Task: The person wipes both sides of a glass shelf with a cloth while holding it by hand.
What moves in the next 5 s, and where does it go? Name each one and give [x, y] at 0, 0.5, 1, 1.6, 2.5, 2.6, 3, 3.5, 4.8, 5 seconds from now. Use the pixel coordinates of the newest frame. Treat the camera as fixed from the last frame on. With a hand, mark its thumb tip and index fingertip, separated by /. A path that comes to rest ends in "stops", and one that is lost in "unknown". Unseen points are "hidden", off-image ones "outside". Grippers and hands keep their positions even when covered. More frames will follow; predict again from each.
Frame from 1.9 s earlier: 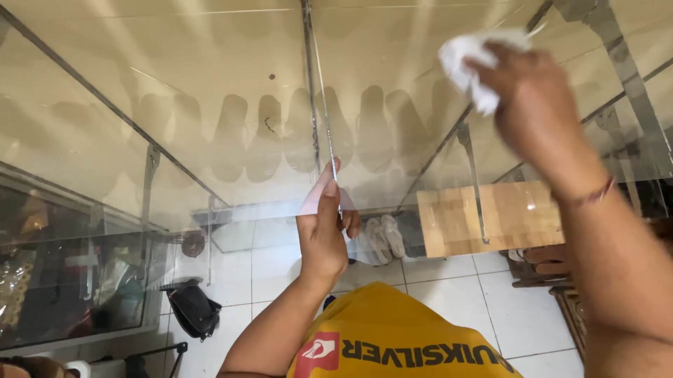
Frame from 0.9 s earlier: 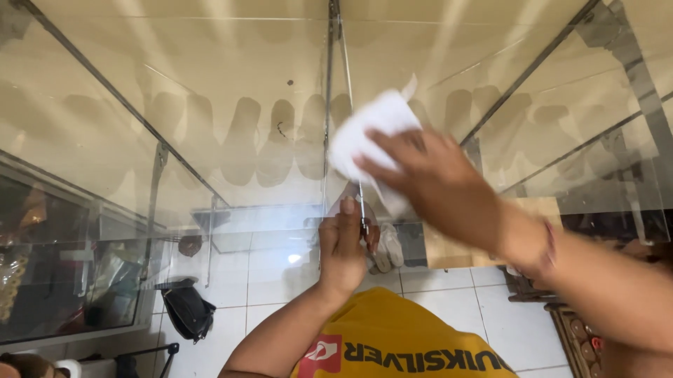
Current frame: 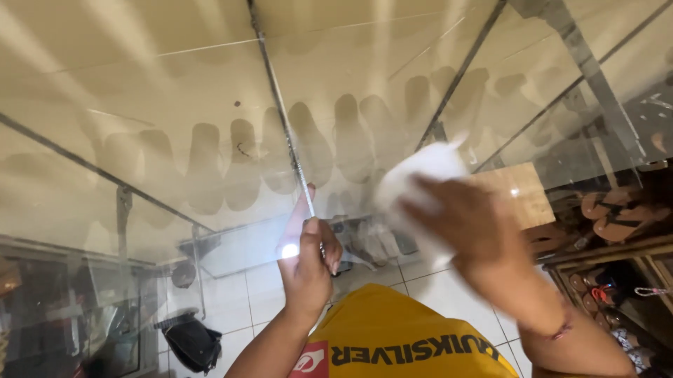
white cloth: [421, 187] [483, 136] [544, 67] [353, 95] [320, 117] [343, 166] [397, 259] [401, 234] [325, 51] [376, 57]
left hand: [312, 222]/[308, 184] [307, 225]/[308, 186] [308, 225]/[308, 187] [311, 225]/[309, 187] [316, 220]/[319, 185] [303, 218]/[337, 216] [335, 219]/[330, 186] [346, 216]/[337, 183] [343, 205]/[323, 172] [340, 204]/[319, 170]
right hand: [470, 237]/[409, 203] [504, 178]/[465, 140] [550, 85]/[535, 68] [378, 120]/[344, 95] [360, 139]/[305, 132] [379, 192]/[328, 188] [409, 279]/[403, 268] [403, 228]/[388, 213] [328, 71]/[315, 48] [380, 76]/[376, 49]

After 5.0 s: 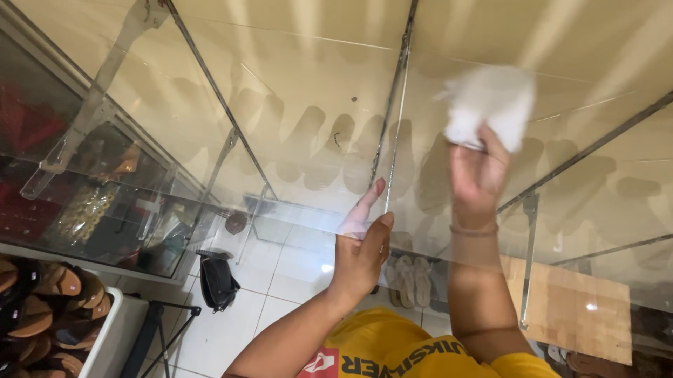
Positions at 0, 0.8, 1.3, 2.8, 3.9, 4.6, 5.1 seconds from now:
white cloth: [489, 107] [503, 101] [542, 115] [417, 236] [541, 191] [560, 145] [602, 126]
left hand: [386, 222]/[383, 185] [385, 219]/[383, 183] [383, 223]/[385, 187] [372, 232]/[374, 198] [353, 228]/[357, 190] [365, 229]/[369, 193] [372, 227]/[374, 196]
right hand: [485, 126]/[493, 100] [493, 121]/[497, 101] [526, 130]/[529, 108] [418, 268]/[427, 229] [523, 215]/[544, 185] [547, 171]/[566, 141] [595, 157]/[607, 130]

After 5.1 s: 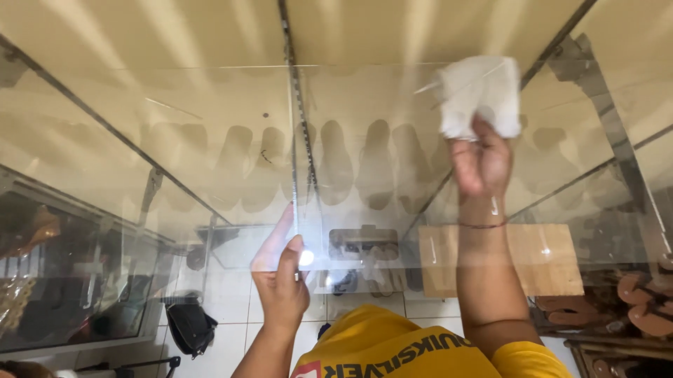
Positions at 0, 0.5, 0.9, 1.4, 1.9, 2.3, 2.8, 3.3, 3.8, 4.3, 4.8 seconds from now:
white cloth: [480, 97] [578, 146] [591, 214] [557, 111] [555, 224] [522, 193] [458, 160] [447, 119] [482, 92] [553, 108] [462, 183]
left hand: [297, 241]/[294, 209] [290, 241]/[286, 207] [285, 241]/[283, 207] [286, 241]/[286, 208] [283, 239]/[282, 207] [283, 239]/[284, 207] [279, 240]/[278, 208] [281, 241]/[282, 210] [285, 241]/[286, 210] [291, 240]/[291, 210] [295, 241]/[295, 209]
right hand: [480, 125]/[485, 98] [573, 173]/[583, 140] [590, 242]/[596, 200] [558, 136]/[559, 109] [560, 259]/[548, 228] [525, 223]/[522, 186] [470, 185]/[473, 148] [462, 148]/[470, 115] [482, 117]/[484, 96] [546, 131]/[552, 106] [474, 212]/[473, 172]

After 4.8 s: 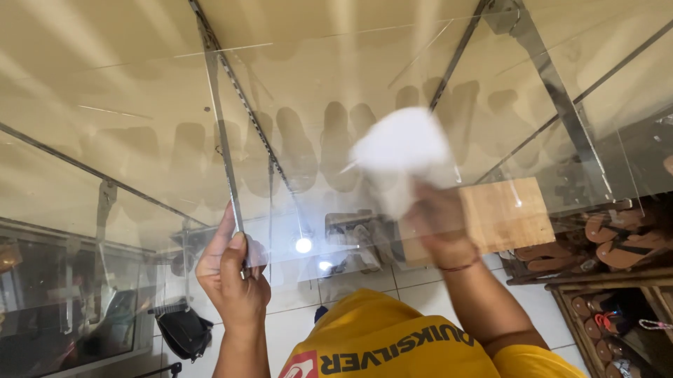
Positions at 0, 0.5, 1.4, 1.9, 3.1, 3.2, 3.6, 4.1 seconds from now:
white cloth: [403, 155] [416, 189] [503, 80] [525, 161] [346, 152] [312, 163] [507, 88] [298, 99]
left hand: [239, 240]/[237, 207] [237, 245]/[233, 209] [241, 244]/[239, 209] [246, 238]/[242, 206] [274, 239]/[268, 203] [274, 238]/[269, 203] [278, 241]/[271, 206] [284, 242]/[276, 210]
right hand: [416, 183]/[412, 143] [427, 218]/[423, 178] [504, 105]/[511, 75] [521, 188]/[525, 153] [353, 183]/[348, 157] [325, 189]/[315, 171] [497, 109]/[497, 84] [308, 121]/[299, 97]

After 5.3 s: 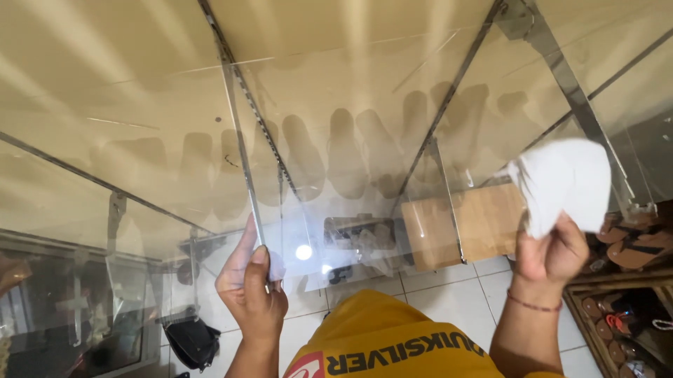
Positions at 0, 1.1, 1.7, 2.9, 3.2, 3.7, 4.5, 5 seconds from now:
white cloth: [563, 186] [455, 96] [320, 199] [259, 134] [363, 232] [339, 224] [230, 156] [327, 242]
left hand: [262, 251]/[255, 218] [261, 256]/[257, 220] [276, 253]/[265, 216] [261, 268]/[259, 219] [252, 264]/[260, 223] stops
right hand: [562, 215]/[567, 179] [447, 118]/[454, 91] [328, 226]/[321, 185] [286, 155]/[238, 148] [407, 265]/[339, 247] [386, 251]/[321, 233] [254, 174]/[208, 162] [374, 278]/[301, 250]

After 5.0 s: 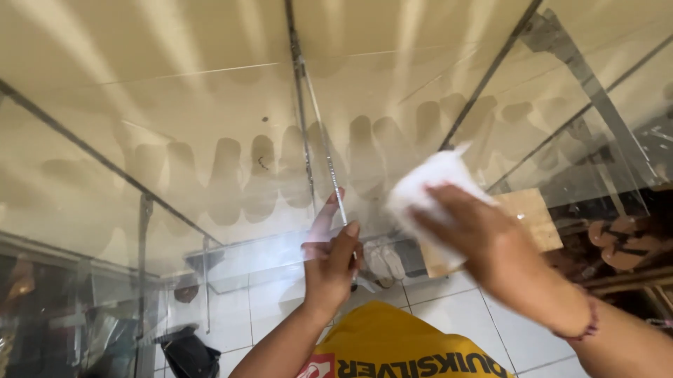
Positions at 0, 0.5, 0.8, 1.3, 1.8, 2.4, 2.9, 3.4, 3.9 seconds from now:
white cloth: [436, 200] [497, 159] [497, 80] [393, 96] [557, 95] [613, 131] [424, 196] [386, 207] [278, 249]
left hand: [352, 230]/[342, 197] [348, 232]/[343, 197] [346, 240]/[343, 201] [345, 232]/[338, 196] [345, 231]/[336, 197] [353, 218]/[348, 187] [359, 208]/[377, 204] [88, 297]/[129, 247] [111, 291]/[145, 250]
right hand: [481, 231]/[416, 206] [518, 194]/[481, 167] [517, 107]/[482, 74] [424, 119]/[382, 101] [573, 127]/[541, 94] [635, 171]/[593, 134] [470, 224]/[413, 221] [420, 244]/[363, 223] [305, 313]/[251, 263]

